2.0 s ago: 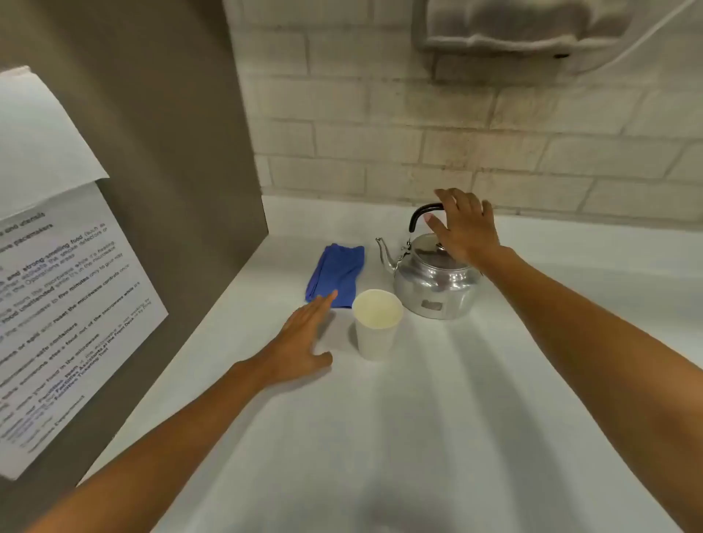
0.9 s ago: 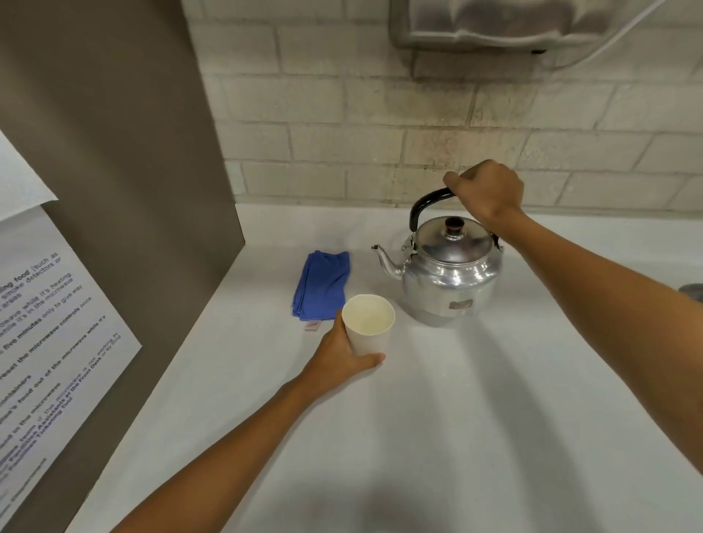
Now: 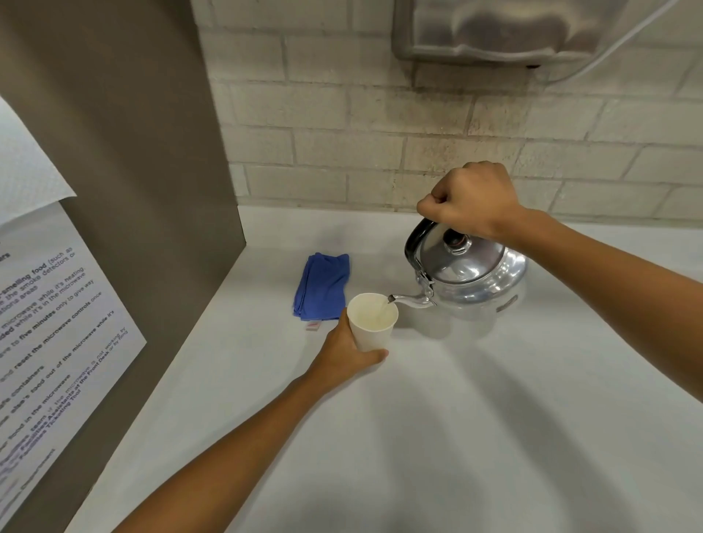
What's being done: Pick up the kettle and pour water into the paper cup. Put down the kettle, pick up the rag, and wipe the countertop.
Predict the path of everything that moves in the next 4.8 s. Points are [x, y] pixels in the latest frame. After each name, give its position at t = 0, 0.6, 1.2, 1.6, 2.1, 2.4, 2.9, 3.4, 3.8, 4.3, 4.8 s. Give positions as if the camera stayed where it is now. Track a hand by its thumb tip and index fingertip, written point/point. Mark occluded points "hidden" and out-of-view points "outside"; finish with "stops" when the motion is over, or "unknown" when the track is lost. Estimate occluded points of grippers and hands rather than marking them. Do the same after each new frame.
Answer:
silver kettle with black handle: [470, 271] [468, 263] [467, 257] [469, 255] [471, 253] [473, 255] [470, 257] [464, 261] [449, 281] [427, 277] [425, 281]
left hand: [389, 350]/[363, 305] [389, 350]/[364, 304] [389, 351]/[364, 306] [388, 351]/[363, 306] [389, 351]/[365, 306] [388, 352]/[364, 306] [389, 351]/[364, 305] [389, 351]/[364, 305] [389, 351]/[365, 307] [390, 351]/[364, 306] [325, 344]/[331, 306]
right hand: [435, 198]/[461, 207] [424, 197]/[453, 203] [417, 195]/[448, 202] [416, 194]/[447, 200] [414, 192]/[445, 196] [415, 193]/[446, 197] [416, 193]/[448, 198] [420, 193]/[450, 200] [439, 192]/[463, 210] [440, 201]/[453, 219] [435, 204]/[444, 223]

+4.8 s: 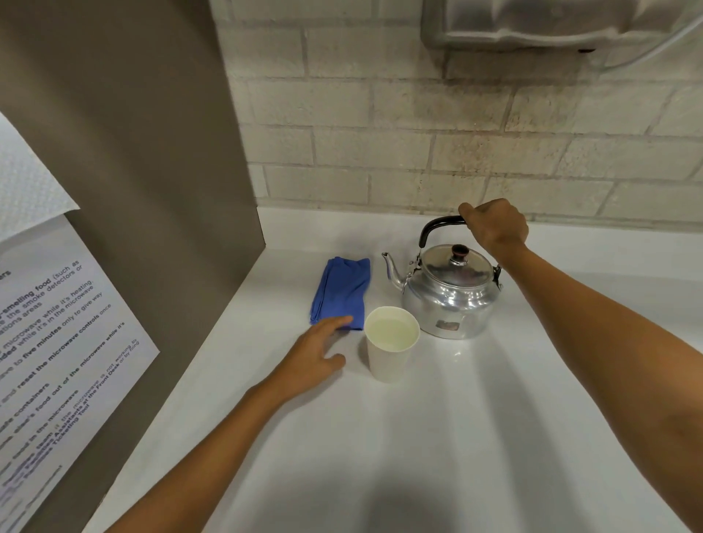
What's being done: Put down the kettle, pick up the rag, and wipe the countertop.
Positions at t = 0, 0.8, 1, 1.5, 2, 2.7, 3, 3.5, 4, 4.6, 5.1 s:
blue rag: [342, 292] [347, 292] [343, 297] [324, 364] [277, 391] [358, 464] [281, 437] [405, 484] [432, 483] [501, 428] [510, 412]
left hand: [341, 357]/[349, 317] [354, 299]/[349, 275] [352, 311]/[351, 284] [337, 345]/[325, 314] [288, 369]/[274, 339] [378, 435]/[355, 397] [290, 411]/[272, 375] [415, 442]/[388, 393] [319, 389]/[297, 356] stops
right hand: [466, 208]/[475, 230] [454, 362]/[471, 355] [423, 374]/[443, 344] [422, 377]/[441, 343] [421, 377]/[441, 344] [421, 377]/[440, 345] [421, 377]/[440, 345] [446, 378]/[456, 347] [422, 464]/[436, 434] [485, 410]/[488, 376] [496, 393]/[495, 360]

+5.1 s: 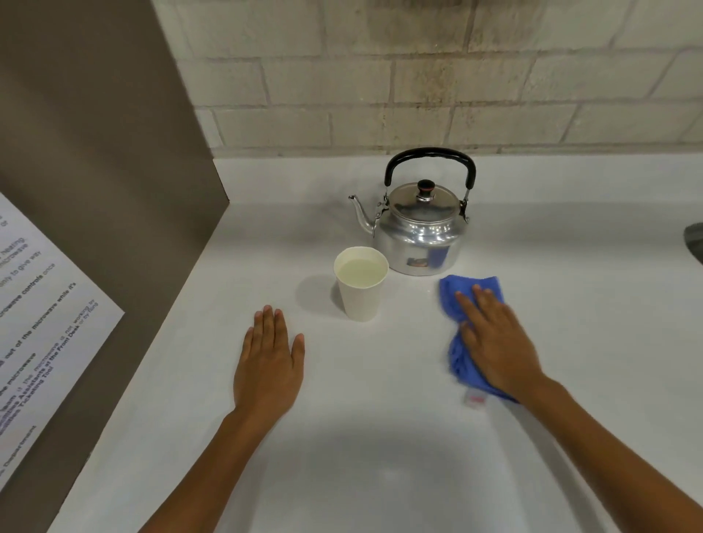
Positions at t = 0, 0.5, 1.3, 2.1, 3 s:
blue rag: [478, 335] [403, 430] [299, 365] [288, 313] [312, 242]
left hand: [296, 333]/[273, 303] [294, 331]/[271, 304] [321, 344]/[297, 310] [298, 300]/[296, 271] [326, 233]/[319, 214]
right hand: [465, 319]/[464, 290] [387, 406]/[385, 380] [391, 360]/[386, 335] [399, 322]/[412, 288] [397, 318]/[414, 285]

